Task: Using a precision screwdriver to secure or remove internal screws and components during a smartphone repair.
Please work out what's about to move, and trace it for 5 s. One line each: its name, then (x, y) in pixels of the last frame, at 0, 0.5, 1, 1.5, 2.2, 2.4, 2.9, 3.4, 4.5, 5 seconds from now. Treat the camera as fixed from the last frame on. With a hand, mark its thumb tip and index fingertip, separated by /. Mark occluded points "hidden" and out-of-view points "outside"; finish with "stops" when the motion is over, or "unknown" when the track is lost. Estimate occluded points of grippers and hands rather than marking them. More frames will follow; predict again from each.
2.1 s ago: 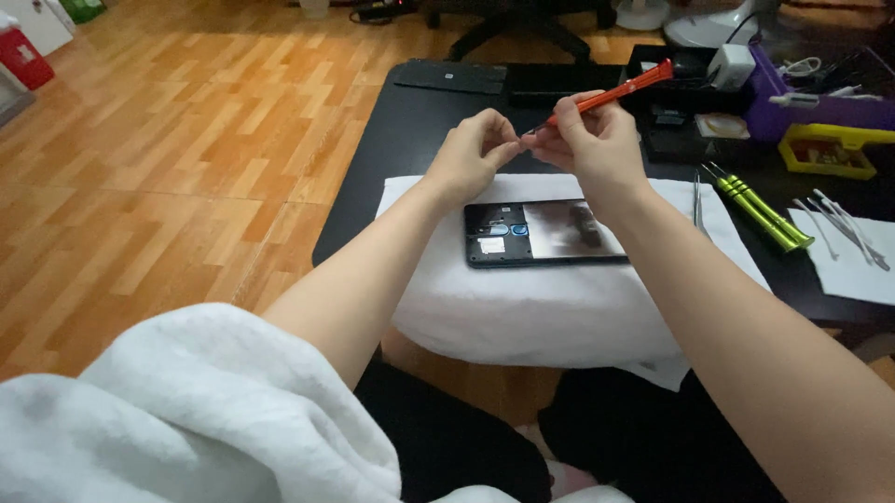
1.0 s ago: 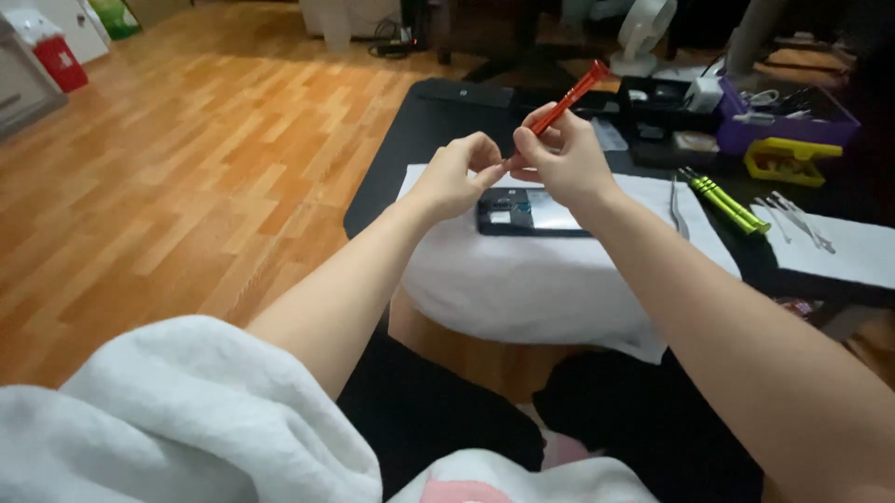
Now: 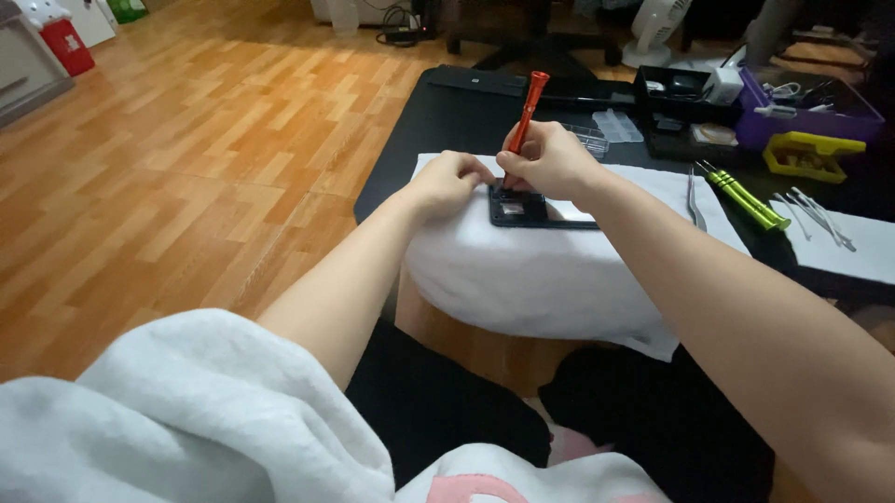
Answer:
left hand: (481, 175)/(494, 176) (484, 185)/(497, 174) (468, 190)/(486, 175) (471, 190)/(487, 178) (470, 188)/(485, 178) (470, 189)/(486, 177) (476, 184)/(487, 177) (471, 185)/(485, 176) (490, 193)/(498, 172) (490, 191)/(500, 172)
right hand: (500, 161)/(496, 157) (494, 163)/(508, 90) (509, 141)/(510, 67) (500, 141)/(523, 72) (510, 152)/(512, 68) (494, 159)/(523, 67) (491, 157)/(518, 69) (493, 159)/(520, 67) (494, 152)/(517, 66) (499, 155)/(524, 67)

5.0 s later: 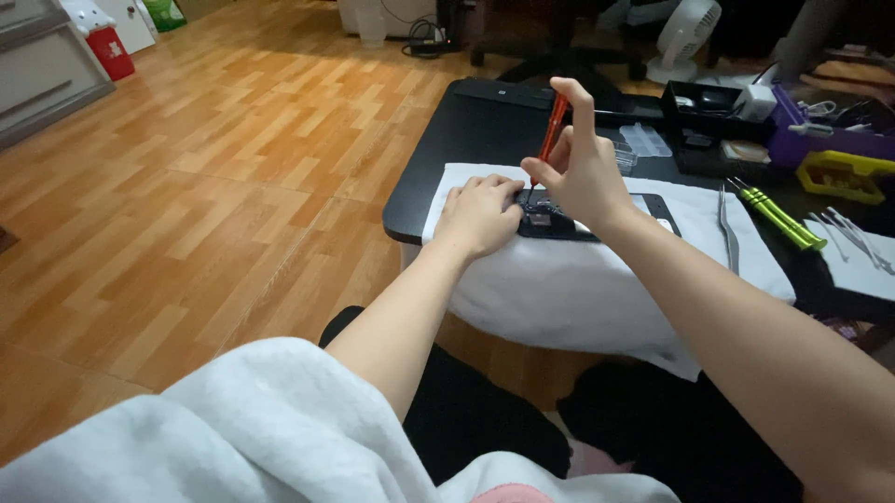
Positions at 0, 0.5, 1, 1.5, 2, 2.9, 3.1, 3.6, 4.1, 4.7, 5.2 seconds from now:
red precision screwdriver: (550, 138) (542, 142) (550, 137) (546, 143) (628, 132) (683, 146) (684, 146) (684, 146) (682, 147) (671, 140) (620, 95)
left hand: (515, 202)/(524, 184) (514, 204)/(523, 185) (513, 208)/(523, 186) (519, 209)/(526, 187) (528, 186)/(528, 187) (577, 156)/(582, 159) (575, 160)/(579, 159) (575, 163)/(578, 159) (572, 164)/(577, 163) (585, 148)/(584, 149) (549, 149)/(552, 161)
right hand: (525, 166)/(554, 82) (527, 160)/(543, 83) (528, 166)/(529, 154) (521, 154)/(540, 167) (610, 118)/(608, 152) (657, 136)/(652, 145) (657, 138)/(652, 145) (655, 139)/(654, 146) (653, 140)/(653, 148) (653, 126)/(641, 143) (600, 88)/(593, 107)

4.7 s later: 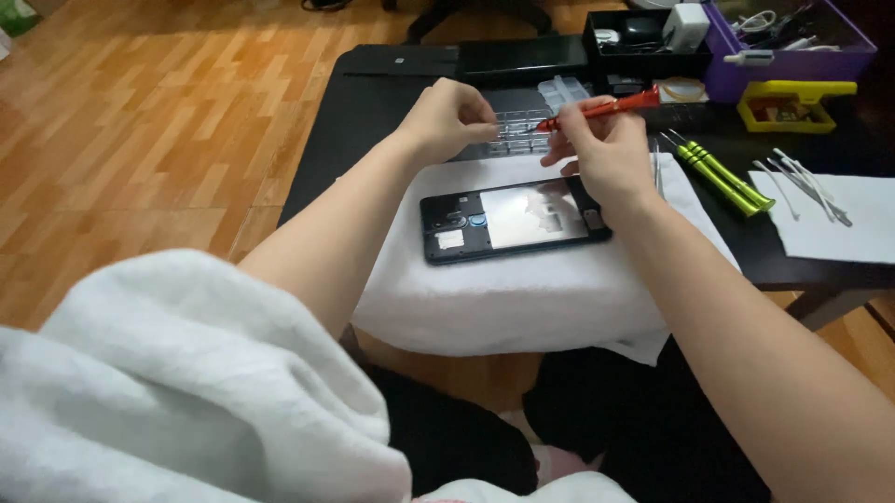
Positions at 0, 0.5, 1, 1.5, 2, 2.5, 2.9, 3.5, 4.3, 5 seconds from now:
red precision screwdriver: (590, 113) (505, 90) (489, 107) (470, 98) (469, 115) (465, 120) (455, 123) (418, 151) (420, 151) (395, 162)
tiny phone screw: hidden (441, 160) (428, 176) (413, 176) (422, 184) (418, 195) (420, 199) (420, 227) hidden hidden
left hand: (498, 131)/(497, 131) (441, 162)/(451, 171) (423, 175)/(445, 178) (410, 173)/(430, 172) (415, 176)/(433, 175) (386, 158)/(428, 182) (337, 139)/(429, 198) (339, 167)/(424, 220) (382, 198)/(412, 195) (432, 275)/(413, 190)
right hand: (567, 100)/(558, 120) (474, 90)/(478, 105) (451, 109)/(461, 121) (425, 115)/(439, 120) (433, 121)/(443, 135) (428, 127)/(440, 136) (423, 140)/(431, 144) (401, 175)/(401, 171) (405, 182)/(398, 162) (389, 183)/(363, 93)

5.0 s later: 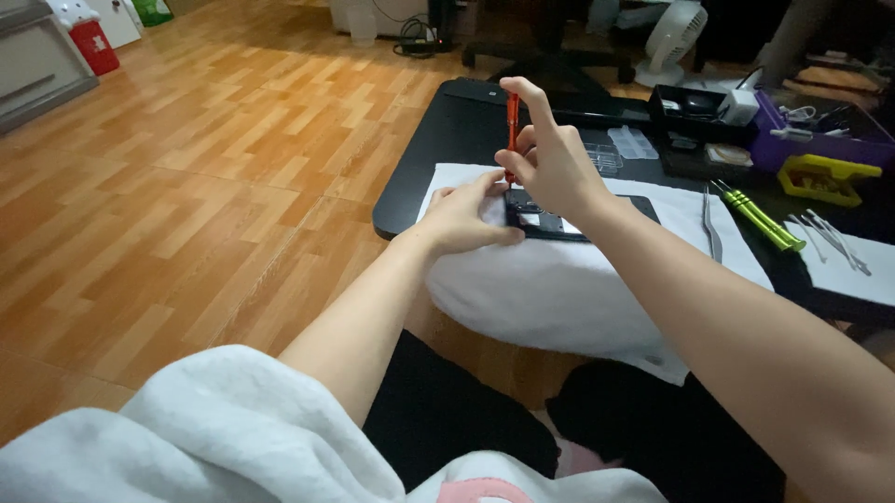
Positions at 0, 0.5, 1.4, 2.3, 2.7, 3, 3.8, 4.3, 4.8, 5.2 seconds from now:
red precision screwdriver: (512, 140) (526, 139) (526, 135) (520, 134) (527, 138) (519, 138) (531, 135) (517, 138) (523, 138) (532, 137)
right hand: (500, 157)/(506, 83) (513, 155)/(531, 85) (518, 162)/(532, 85) (514, 164)/(528, 80) (530, 159)/(539, 84) (519, 165)/(528, 82) (517, 162)/(543, 82) (524, 168)/(513, 87) (512, 164)/(527, 83) (508, 163)/(539, 82)

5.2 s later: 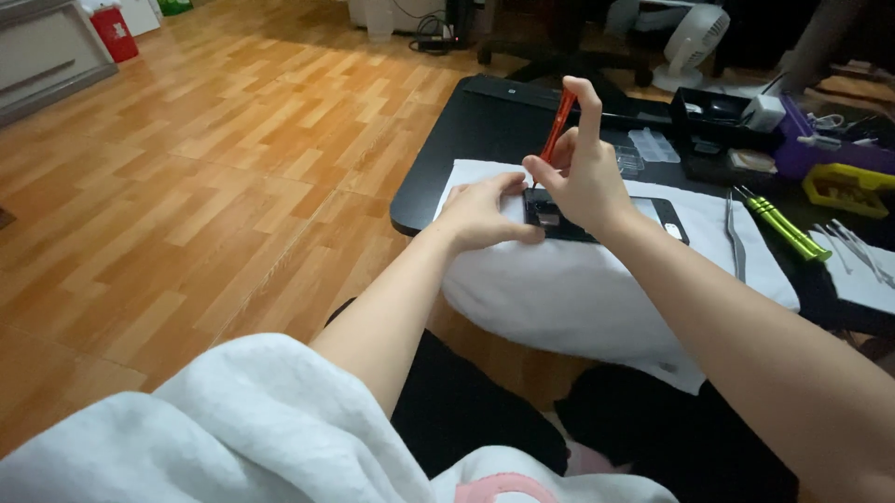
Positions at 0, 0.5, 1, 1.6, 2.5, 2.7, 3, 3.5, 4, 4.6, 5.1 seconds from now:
red precision screwdriver: (552, 138) (549, 141) (534, 141) (539, 140) (536, 136) (546, 135) (535, 137) (545, 138) (546, 138) (548, 137) (539, 134)
right hand: (527, 163)/(563, 83) (524, 173)/(559, 83) (536, 168)/(532, 83) (536, 166)/(544, 83) (535, 162)/(536, 84) (530, 161)/(548, 83) (529, 165)/(536, 83) (531, 165)/(553, 82) (533, 165)/(556, 81) (540, 165)/(558, 79) (523, 160)/(542, 83)

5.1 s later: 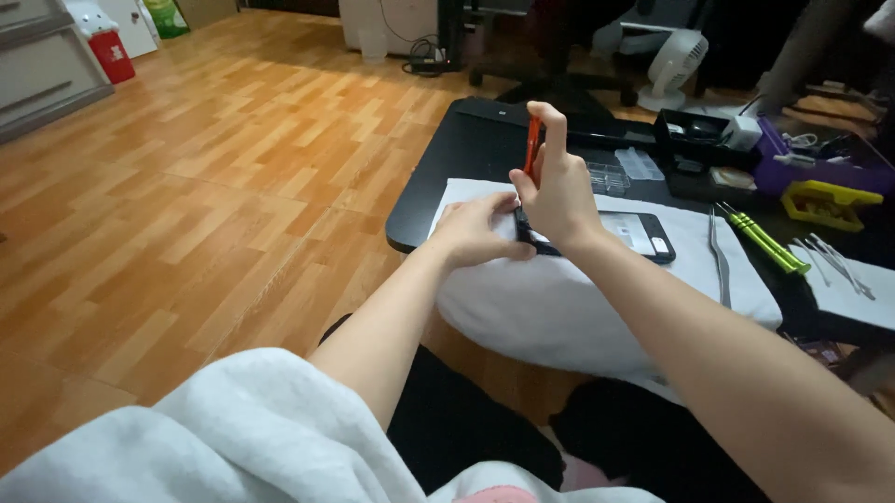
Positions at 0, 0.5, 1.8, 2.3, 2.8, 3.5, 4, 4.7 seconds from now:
red precision screwdriver: (530, 154) (531, 157) (666, 177) (675, 178) (665, 181) (665, 184) (664, 184) (672, 123)
left hand: (537, 257)/(513, 198) (536, 257)/(511, 197) (541, 182)/(547, 182) (571, 185)/(579, 187) (567, 188)/(573, 191) (573, 177)/(580, 184) (569, 175)/(568, 184) (586, 155)/(587, 165)
right hand: (516, 177)/(532, 106) (519, 182)/(533, 108) (641, 161)/(718, 153) (658, 169)/(715, 151) (648, 172)/(700, 152) (648, 174)/(697, 156) (649, 174)/(699, 156) (671, 107)/(661, 120)

